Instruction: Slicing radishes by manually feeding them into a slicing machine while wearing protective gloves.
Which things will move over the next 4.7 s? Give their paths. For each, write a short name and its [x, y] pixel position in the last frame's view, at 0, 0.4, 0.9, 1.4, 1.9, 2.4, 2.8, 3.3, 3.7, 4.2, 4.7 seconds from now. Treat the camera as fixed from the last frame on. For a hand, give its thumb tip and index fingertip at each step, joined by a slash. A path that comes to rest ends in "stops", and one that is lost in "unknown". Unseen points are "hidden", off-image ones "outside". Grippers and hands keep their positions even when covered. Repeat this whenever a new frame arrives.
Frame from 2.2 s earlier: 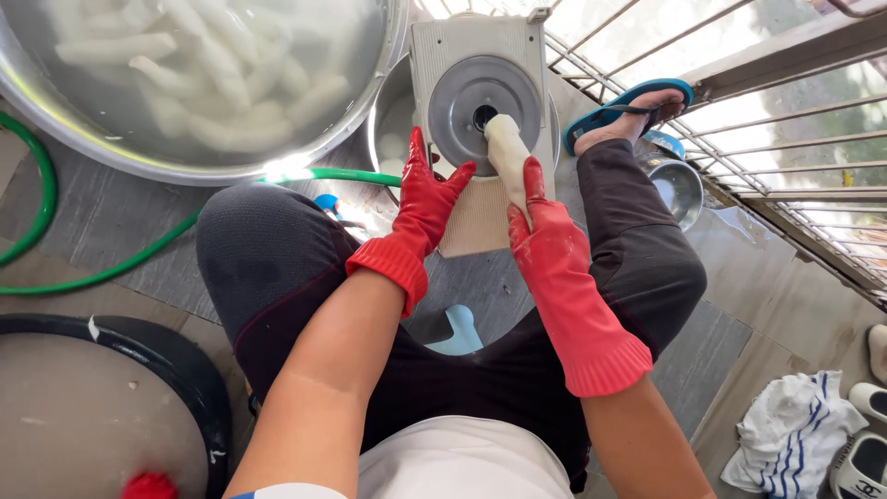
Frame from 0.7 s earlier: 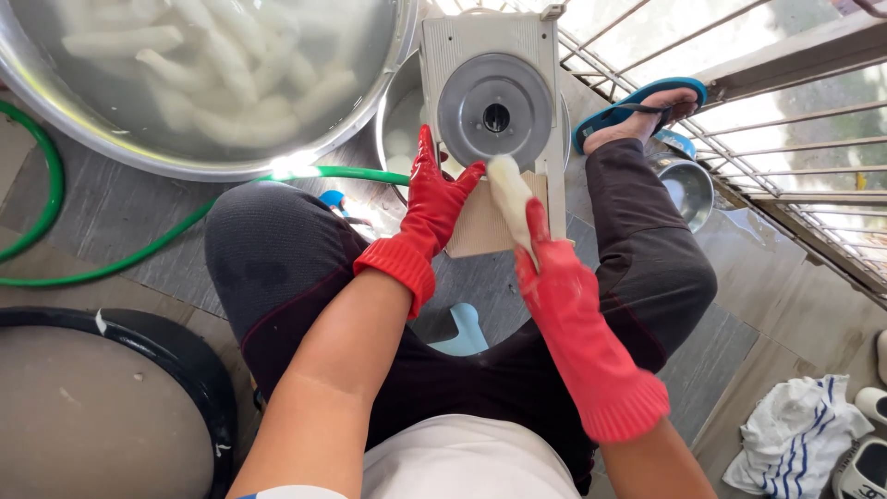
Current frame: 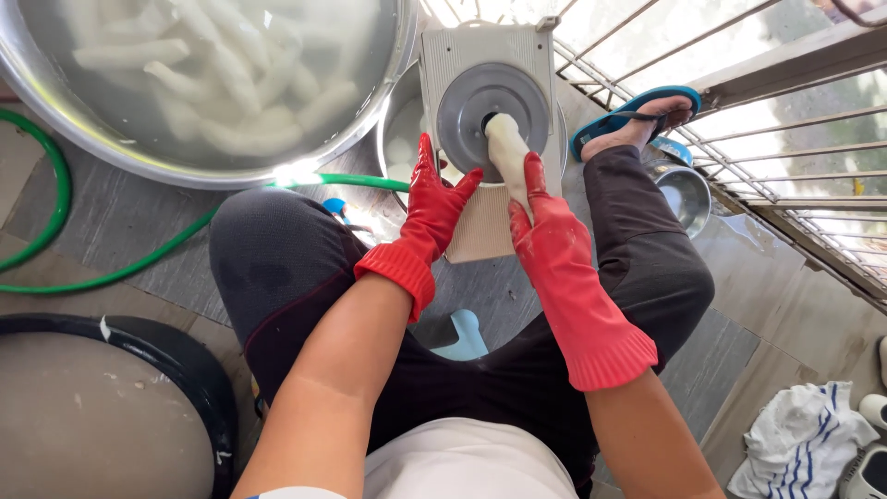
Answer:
peeled white radish: [510, 158] [511, 188] [512, 199] [515, 218] [515, 227] [521, 230] [515, 187] [513, 168] [515, 158] [513, 170] [510, 178]
right hand: [513, 209]/[530, 164] [514, 236]/[529, 190] [514, 248]/[530, 201] [519, 266]/[534, 217] [519, 264]/[543, 226] [524, 273]/[541, 224] [518, 233]/[535, 186] [518, 215]/[536, 170] [518, 208]/[535, 164] [517, 219]/[534, 174] [514, 224]/[532, 178]

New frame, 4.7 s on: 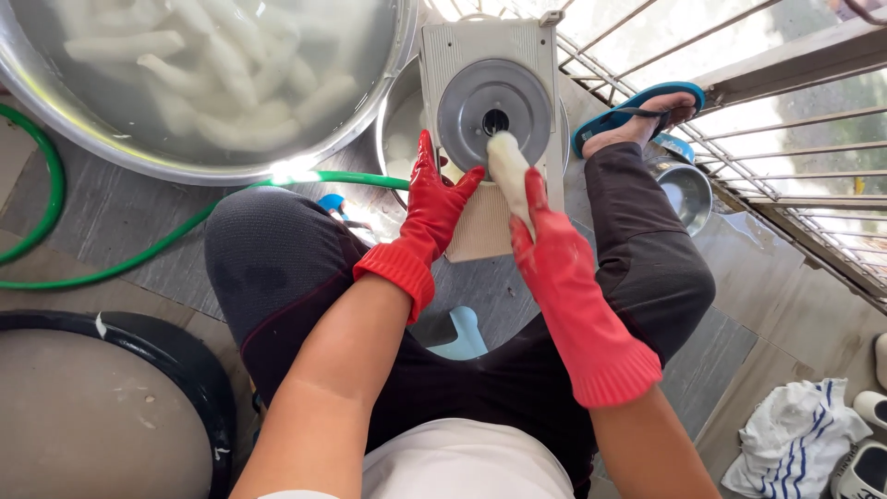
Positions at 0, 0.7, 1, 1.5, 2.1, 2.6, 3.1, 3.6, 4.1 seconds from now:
peeled white radish: [510, 175] [520, 183] [512, 189] [518, 196] [507, 175] [511, 186] [512, 197] [514, 175] [519, 215]
right hand: [514, 222]/[532, 176] [520, 230]/[538, 181] [514, 236]/[530, 187] [518, 243]/[534, 195] [511, 218]/[528, 173] [513, 232]/[531, 184] [514, 241]/[531, 192] [521, 220]/[537, 177] [525, 259]/[539, 215]

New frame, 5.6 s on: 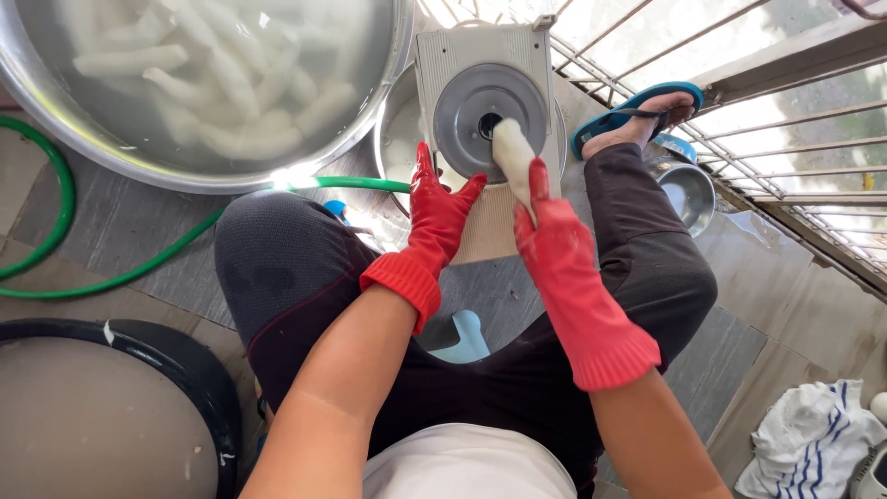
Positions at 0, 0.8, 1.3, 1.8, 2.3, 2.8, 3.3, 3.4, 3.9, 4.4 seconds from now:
peeled white radish: [516, 158] [515, 209] [514, 184] [509, 158] [509, 167] [513, 179] [529, 222] [522, 234] [516, 195] [511, 153]
right hand: [521, 211]/[535, 169] [520, 259]/[534, 213] [519, 230]/[533, 185] [515, 210]/[529, 169] [517, 216]/[532, 172] [518, 228]/[533, 186] [535, 264]/[553, 223] [531, 268]/[552, 235] [522, 241]/[535, 195] [519, 196]/[530, 158]

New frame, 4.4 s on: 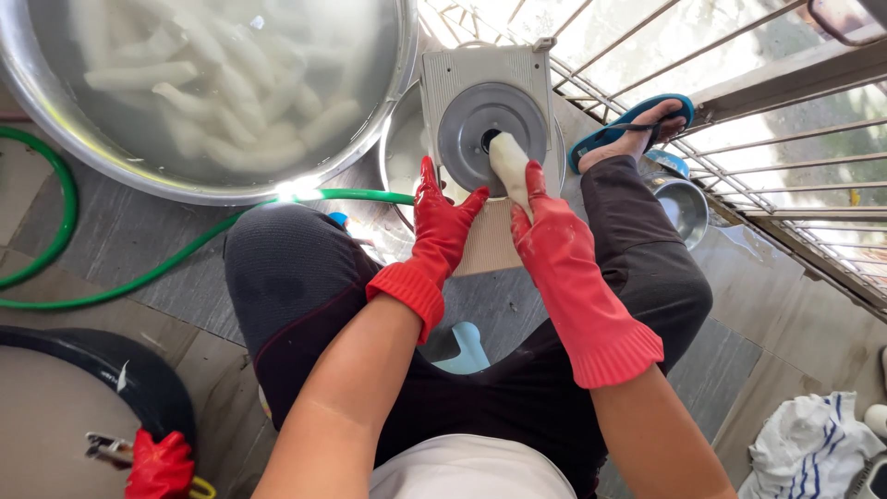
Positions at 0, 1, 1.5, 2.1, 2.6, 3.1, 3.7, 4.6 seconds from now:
peeled white radish: [511, 168] [512, 182] [517, 202] [512, 185] [508, 202] [512, 207] [512, 187] [520, 234]
right hand: [519, 209]/[530, 172] [520, 228]/[529, 189] [520, 246]/[530, 206] [514, 229]/[525, 192] [515, 246]/[523, 206] [517, 252]/[525, 211] [516, 232]/[525, 192] [523, 264]/[541, 226]

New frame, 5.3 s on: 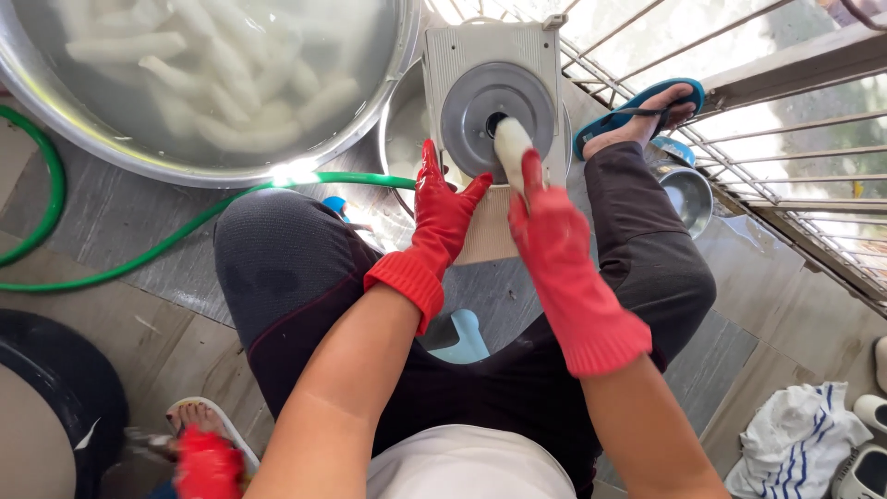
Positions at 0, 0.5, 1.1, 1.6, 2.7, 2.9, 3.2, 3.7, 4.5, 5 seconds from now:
peeled white radish: [514, 151] [515, 195] [514, 189] [511, 197] [518, 187] [517, 160] [514, 199] [514, 213] [511, 197] [518, 186]
right hand: [517, 200]/[529, 163] [521, 243]/[527, 200] [519, 230]/[529, 188] [516, 242]/[526, 198] [520, 229]/[530, 187] [521, 204]/[531, 165] [517, 241]/[528, 198] [521, 241]/[539, 205] [514, 231]/[532, 188] [519, 225]/[536, 182]

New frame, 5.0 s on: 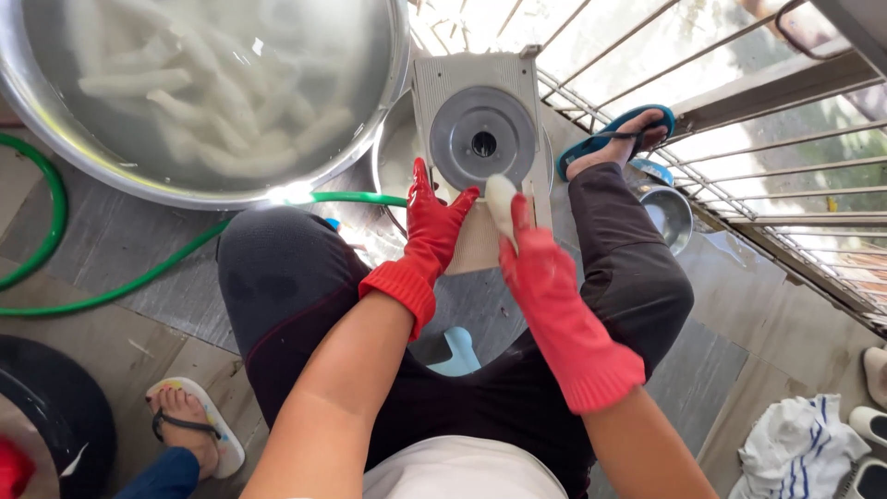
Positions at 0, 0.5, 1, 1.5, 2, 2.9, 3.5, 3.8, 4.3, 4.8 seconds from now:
peeled white radish: [502, 204] [496, 191] [490, 164] [492, 181] [497, 190] [504, 209] [492, 202] [490, 199] [497, 171] [493, 171]
right hand: [504, 240]/[519, 199] [499, 225]/[513, 183] [494, 199]/[508, 163] [493, 215]/[508, 180] [498, 219]/[513, 184] [509, 248]/[522, 208] [499, 244]/[512, 207] [496, 237]/[509, 199] [499, 209]/[513, 173] [495, 205]/[507, 173]

